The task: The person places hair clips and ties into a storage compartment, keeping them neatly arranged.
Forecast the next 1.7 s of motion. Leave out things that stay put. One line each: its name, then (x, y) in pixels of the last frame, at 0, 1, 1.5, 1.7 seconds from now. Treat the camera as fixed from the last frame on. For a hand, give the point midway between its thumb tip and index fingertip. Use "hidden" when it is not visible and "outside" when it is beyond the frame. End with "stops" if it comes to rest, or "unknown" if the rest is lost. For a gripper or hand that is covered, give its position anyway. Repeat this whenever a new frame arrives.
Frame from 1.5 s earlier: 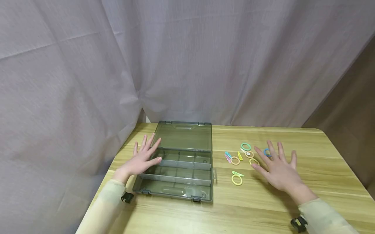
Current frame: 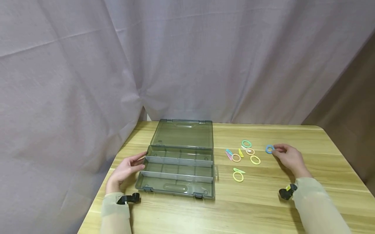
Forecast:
blue hair tie: (270, 150) (268, 148) (266, 150) (259, 147)
right hand: (278, 147) (275, 151) (273, 151) (267, 149)

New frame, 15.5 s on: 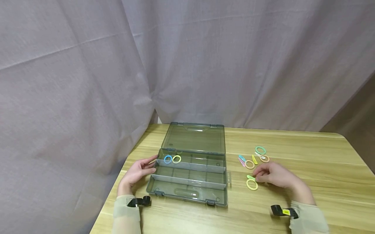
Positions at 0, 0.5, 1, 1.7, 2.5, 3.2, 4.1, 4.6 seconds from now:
yellow hair tie: (252, 185) (252, 184) (253, 185) (253, 185) (253, 183) (254, 183) (250, 180) (226, 167)
right hand: (259, 176) (257, 180) (258, 180) (259, 180) (258, 178) (259, 179) (254, 176) (231, 162)

